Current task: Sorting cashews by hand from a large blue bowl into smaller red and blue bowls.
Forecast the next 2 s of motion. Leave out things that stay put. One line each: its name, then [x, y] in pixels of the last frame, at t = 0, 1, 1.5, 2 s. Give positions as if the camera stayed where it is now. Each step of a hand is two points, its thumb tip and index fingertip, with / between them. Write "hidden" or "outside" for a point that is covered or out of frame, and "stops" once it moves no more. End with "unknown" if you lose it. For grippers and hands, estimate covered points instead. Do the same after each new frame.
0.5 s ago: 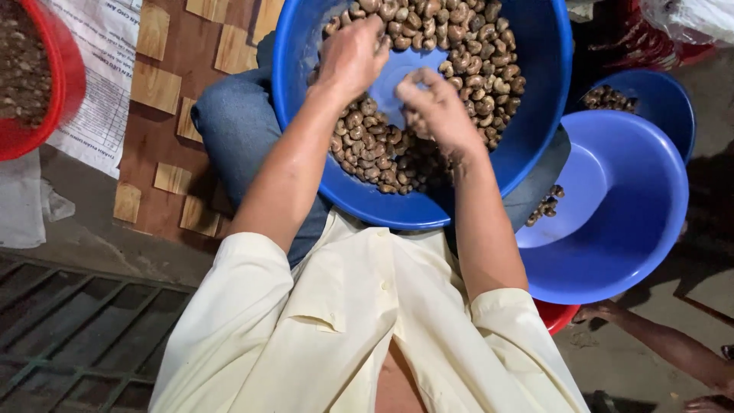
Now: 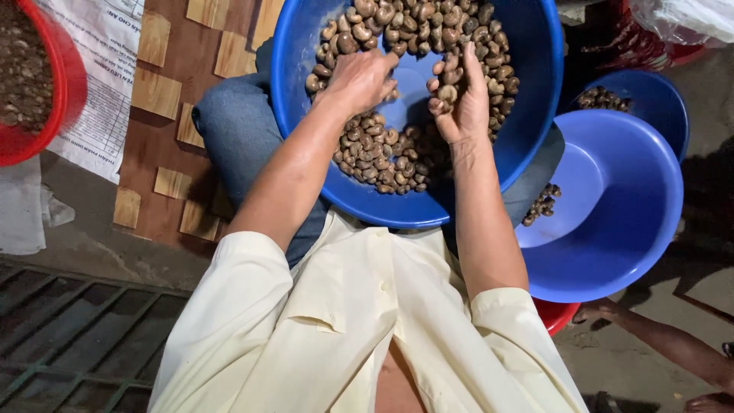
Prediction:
handful of brown cashews: [447, 85] [398, 119] [410, 99] [467, 102]
left hand: [389, 81]/[385, 71] [394, 48]/[391, 46] [420, 73]/[424, 65] [373, 56]/[377, 46]
right hand: [475, 49]/[455, 65] [383, 90]/[397, 87] [424, 74]/[401, 79] [491, 74]/[464, 78]

